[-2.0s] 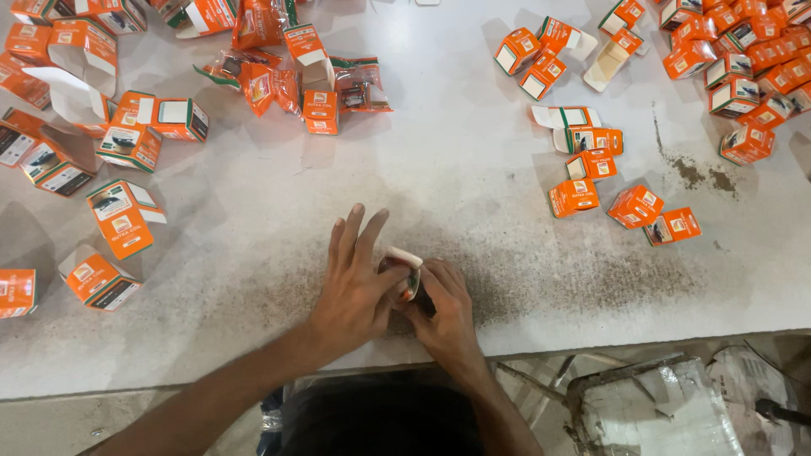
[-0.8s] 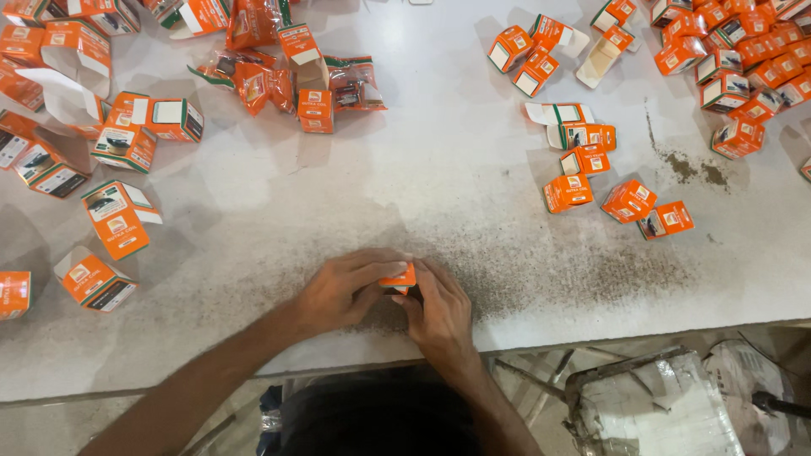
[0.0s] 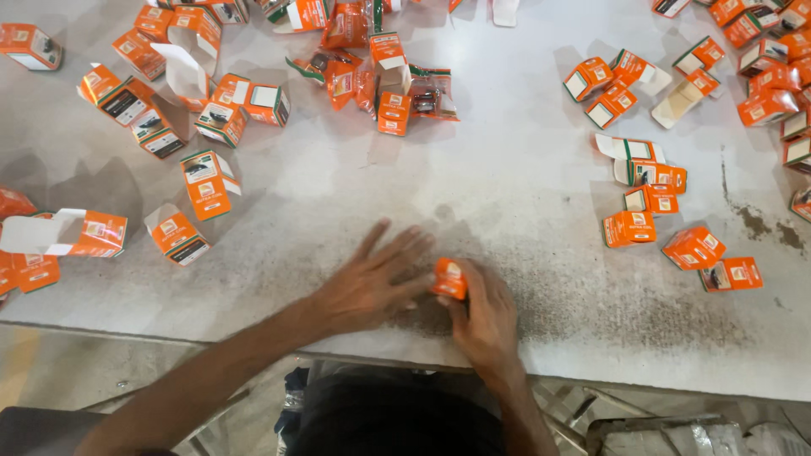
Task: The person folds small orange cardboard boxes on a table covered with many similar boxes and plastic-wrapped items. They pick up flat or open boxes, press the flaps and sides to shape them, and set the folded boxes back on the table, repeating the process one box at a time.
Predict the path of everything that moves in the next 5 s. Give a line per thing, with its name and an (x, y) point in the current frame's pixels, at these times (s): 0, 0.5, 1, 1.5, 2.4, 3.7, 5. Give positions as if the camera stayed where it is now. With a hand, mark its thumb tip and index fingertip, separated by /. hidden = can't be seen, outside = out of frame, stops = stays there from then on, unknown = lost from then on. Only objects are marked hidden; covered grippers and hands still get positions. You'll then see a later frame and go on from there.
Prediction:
small orange cardboard box: (449, 279) (610, 226) stops
small orange cardboard box: (208, 184) (386, 252) (444, 275) (451, 305) (441, 279) (444, 286) (572, 228)
small orange cardboard box: (223, 117) (223, 117) (223, 117) (223, 117) (223, 117) (223, 117) (443, 287)
orange and clear plastic packet: (351, 84) (351, 84) (350, 97) (450, 299) (428, 273) hidden hidden
left hand: (408, 293)/(430, 269) (363, 261)/(385, 234) (358, 124)/(361, 99) (435, 312)/(435, 304) (437, 274)/(431, 267) (425, 322)/(416, 305) (335, 130)/(333, 106)
right hand: (450, 290)/(471, 254) (408, 298)/(445, 242) (432, 298)/(451, 260) (439, 304)/(453, 273) (435, 306)/(453, 278) (438, 301)/(464, 274) (428, 304)/(454, 266)

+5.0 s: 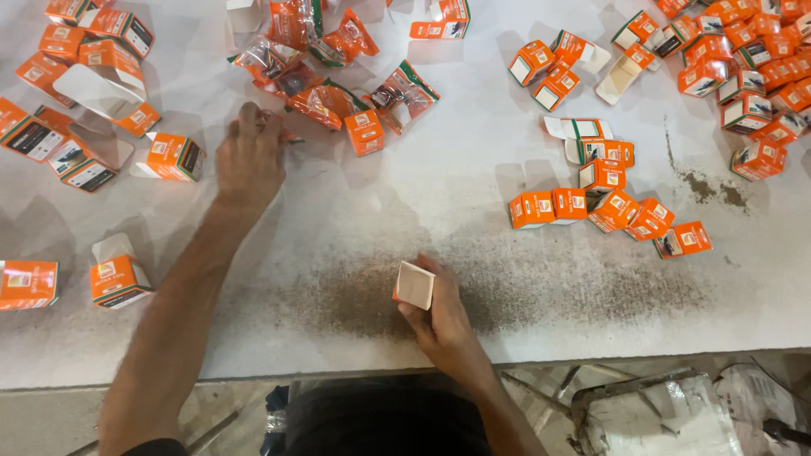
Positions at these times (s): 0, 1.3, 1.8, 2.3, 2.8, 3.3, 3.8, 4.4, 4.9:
small orange cardboard box: (413, 285) (416, 290) (408, 291) (406, 288) (414, 293) (415, 298) (425, 273) (515, 225) (515, 225)
small orange cardboard box: (119, 280) (119, 280) (119, 280) (119, 280) (119, 280) (119, 280) (119, 280) (425, 247) (403, 281)
orange and clear plastic packet: (270, 129) (416, 294) (405, 293) hidden hidden hidden hidden hidden hidden
orange and clear plastic packet: (326, 103) (326, 103) (326, 103) (326, 103) (326, 103) (326, 103) (326, 103) (326, 103) (322, 167)
left hand: (284, 138)/(277, 113) (416, 297)/(411, 290) (399, 285)/(400, 277) (395, 283)/(403, 285) (409, 293)/(418, 273) (404, 316)/(402, 307) (357, 313)/(364, 271) (370, 274)/(401, 219) (328, 182)/(324, 149)
right hand: (400, 305)/(420, 263) (415, 319)/(429, 278) (409, 314)/(429, 281) (422, 315)/(412, 289) (419, 314)/(422, 300) (413, 313)/(435, 289) (424, 288)/(434, 251) (419, 271)/(439, 229) (401, 307)/(417, 270)

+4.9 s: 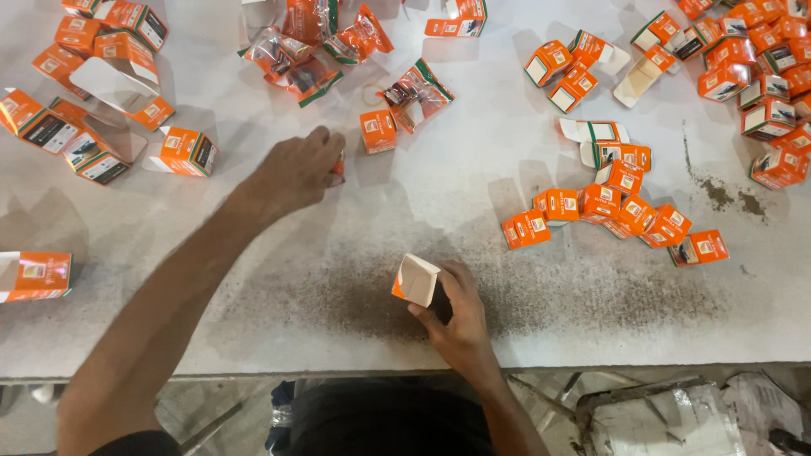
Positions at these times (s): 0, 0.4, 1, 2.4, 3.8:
small orange cardboard box: (414, 281) (420, 304) (415, 283) (420, 286) (505, 221)
small orange cardboard box: (186, 151) (186, 151) (186, 151) (186, 151) (431, 279)
orange and clear plastic packet: (336, 165) (414, 298) (410, 279) hidden hidden
orange and clear plastic packet: (416, 95) (416, 95) (416, 95) (416, 95) (434, 117)
left hand: (341, 180)/(338, 147) (403, 310)/(391, 308) (422, 280)/(403, 248) (410, 303)/(412, 291) (423, 121)/(434, 91)
right hand: (412, 307)/(429, 271) (415, 307)/(420, 272) (414, 312)/(436, 270) (420, 302)/(444, 286) (427, 300)/(446, 263)

